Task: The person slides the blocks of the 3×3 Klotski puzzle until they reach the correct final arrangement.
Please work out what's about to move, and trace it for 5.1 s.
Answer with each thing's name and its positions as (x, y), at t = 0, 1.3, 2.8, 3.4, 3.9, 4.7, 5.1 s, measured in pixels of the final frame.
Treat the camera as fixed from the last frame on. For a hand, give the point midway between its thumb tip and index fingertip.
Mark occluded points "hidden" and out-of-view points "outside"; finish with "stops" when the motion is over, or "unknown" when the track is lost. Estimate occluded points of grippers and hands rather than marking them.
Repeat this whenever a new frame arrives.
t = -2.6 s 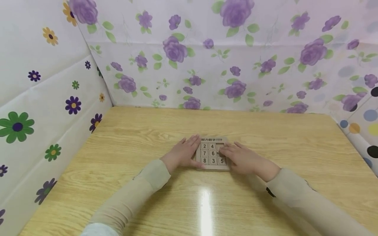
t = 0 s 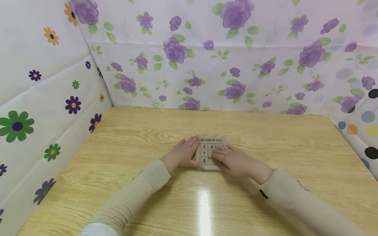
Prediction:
wooden tile numbered 3: (215, 160) (215, 160) (222, 162) (221, 154) stops
wooden tile numbered 5: hidden (221, 154) (213, 154) stops
right hand: (214, 158) (223, 156) (224, 169) (221, 162) (218, 167) (212, 165) (210, 166)

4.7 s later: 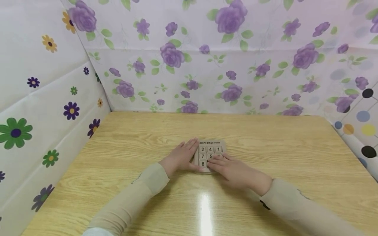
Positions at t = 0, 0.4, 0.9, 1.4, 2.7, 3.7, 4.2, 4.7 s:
wooden tile numbered 4: (210, 149) (210, 149) (210, 149) (210, 149) hidden (210, 149) (202, 149) (202, 150)
wooden tile numbered 7: (203, 156) (203, 156) (203, 156) (203, 157) (203, 164) stops
wooden tile numbered 8: (203, 164) (204, 164) (211, 164) hidden (211, 164) stops
right hand: (211, 167) (208, 169) (215, 168) (205, 161) (206, 155) (210, 156) (204, 157) (211, 155)

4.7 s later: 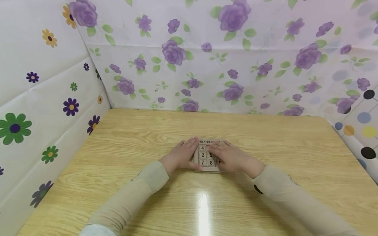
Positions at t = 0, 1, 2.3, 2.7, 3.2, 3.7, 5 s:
wooden tile numbered 5: (211, 155) (211, 155) (211, 155) (211, 155) (219, 155) hidden hidden
right hand: (211, 154) (211, 153) (217, 154) (210, 161) (219, 160) (204, 160) (202, 156)

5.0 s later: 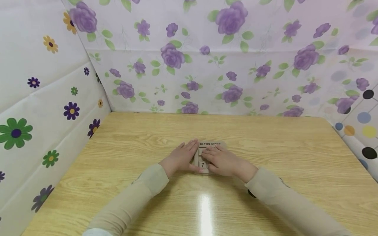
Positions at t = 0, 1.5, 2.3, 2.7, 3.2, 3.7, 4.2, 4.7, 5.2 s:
right hand: (202, 158) (201, 157) (218, 155) (212, 156) (217, 156) (220, 160) (219, 159) (219, 161) (211, 156)

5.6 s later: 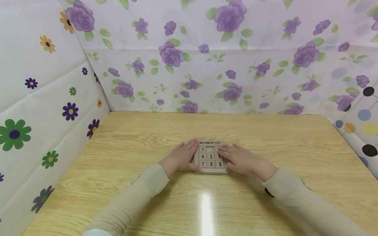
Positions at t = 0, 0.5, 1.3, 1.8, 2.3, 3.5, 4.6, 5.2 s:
wooden tile numbered 8: (211, 164) (211, 164) (211, 164) (211, 164) (211, 164) (211, 164) (211, 159) (211, 156)
right hand: (219, 155) (214, 161) (217, 155) (221, 160) (217, 161) (220, 161) (212, 164) (204, 169)

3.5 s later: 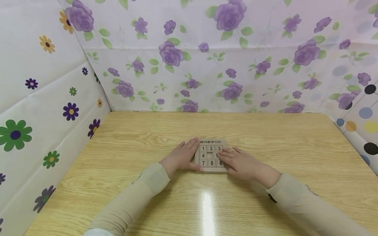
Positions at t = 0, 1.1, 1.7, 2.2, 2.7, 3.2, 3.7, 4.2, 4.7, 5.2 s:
wooden tile numbered 7: (203, 163) (203, 163) (203, 163) (212, 163) stops
wooden tile numbered 8: (212, 163) (211, 158) (211, 155) (211, 155) (212, 155) (212, 156) (212, 156) (211, 156) (204, 156) (203, 155)
right hand: (220, 160) (213, 163) (204, 168) (214, 168) (206, 160) (207, 167) (215, 159) (213, 160) (206, 161) (222, 160)

